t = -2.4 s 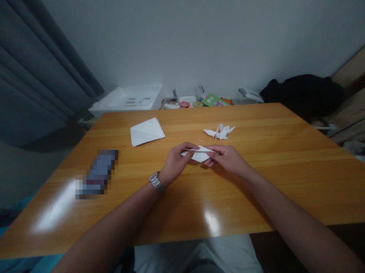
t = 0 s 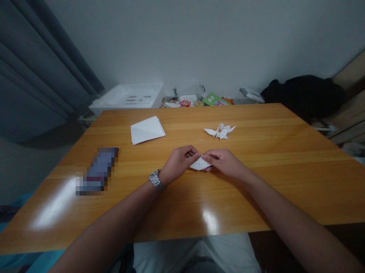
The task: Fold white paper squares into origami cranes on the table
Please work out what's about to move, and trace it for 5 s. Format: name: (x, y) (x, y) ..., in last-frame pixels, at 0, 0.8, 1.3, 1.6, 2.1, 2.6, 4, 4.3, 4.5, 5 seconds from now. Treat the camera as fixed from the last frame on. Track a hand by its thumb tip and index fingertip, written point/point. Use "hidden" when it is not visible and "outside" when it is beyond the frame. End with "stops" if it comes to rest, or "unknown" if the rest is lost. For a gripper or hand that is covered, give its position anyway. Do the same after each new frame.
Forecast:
partly folded white origami paper: (200, 162) (199, 160) (200, 162) (201, 157) (202, 155) (203, 152) (201, 157) stops
left hand: (201, 155)/(199, 158) (197, 152)/(196, 155) (201, 155)/(200, 157) (199, 153)/(199, 154) (198, 151)/(195, 155) (196, 148)/(196, 153) (196, 159)/(198, 158) stops
right hand: (203, 158)/(202, 166) (205, 156)/(201, 163) (201, 158)/(202, 165) (204, 154)/(204, 161) (206, 152)/(203, 156) (207, 150)/(205, 154) (210, 159)/(203, 157) (206, 161)/(202, 159) stops

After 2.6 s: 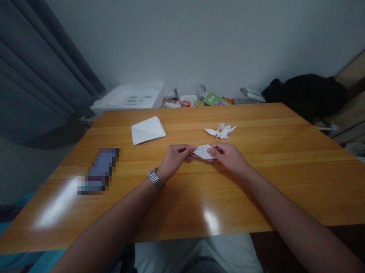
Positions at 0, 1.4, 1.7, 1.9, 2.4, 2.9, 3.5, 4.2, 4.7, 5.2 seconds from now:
partly folded white origami paper: (204, 152) (202, 156) stops
left hand: (197, 148)/(197, 153) (197, 158)/(199, 158) (197, 160)/(197, 161) (197, 160)/(197, 161) (198, 160)/(204, 154) (198, 161)/(201, 156) (192, 157)/(197, 155) (196, 161)/(198, 161) (197, 159)/(197, 159) (198, 158)/(199, 158)
right hand: (208, 150)/(206, 154) (211, 159)/(204, 157) (207, 161)/(203, 159) (204, 162)/(203, 159) (205, 162)/(203, 160) (204, 162)/(202, 163) (211, 162)/(207, 165) (205, 164)/(201, 164) (204, 161)/(200, 160) (203, 157)/(201, 159)

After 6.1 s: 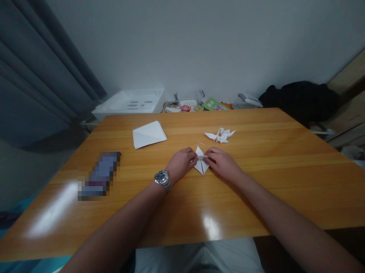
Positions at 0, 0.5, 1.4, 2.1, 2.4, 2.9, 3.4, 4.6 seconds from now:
left hand: (197, 159)/(197, 162) (197, 158)/(196, 160) (198, 154)/(196, 150) (197, 157)/(195, 153) (195, 158)/(196, 153) (200, 153)/(201, 153) (198, 159)/(198, 158) (194, 159)/(198, 156)
right hand: (205, 159)/(205, 162) (205, 157)/(205, 159) (205, 156)/(204, 152) (207, 159)/(206, 156) (204, 156)/(203, 155) (203, 154)/(203, 155) (201, 160)/(200, 158) (202, 160)/(198, 157)

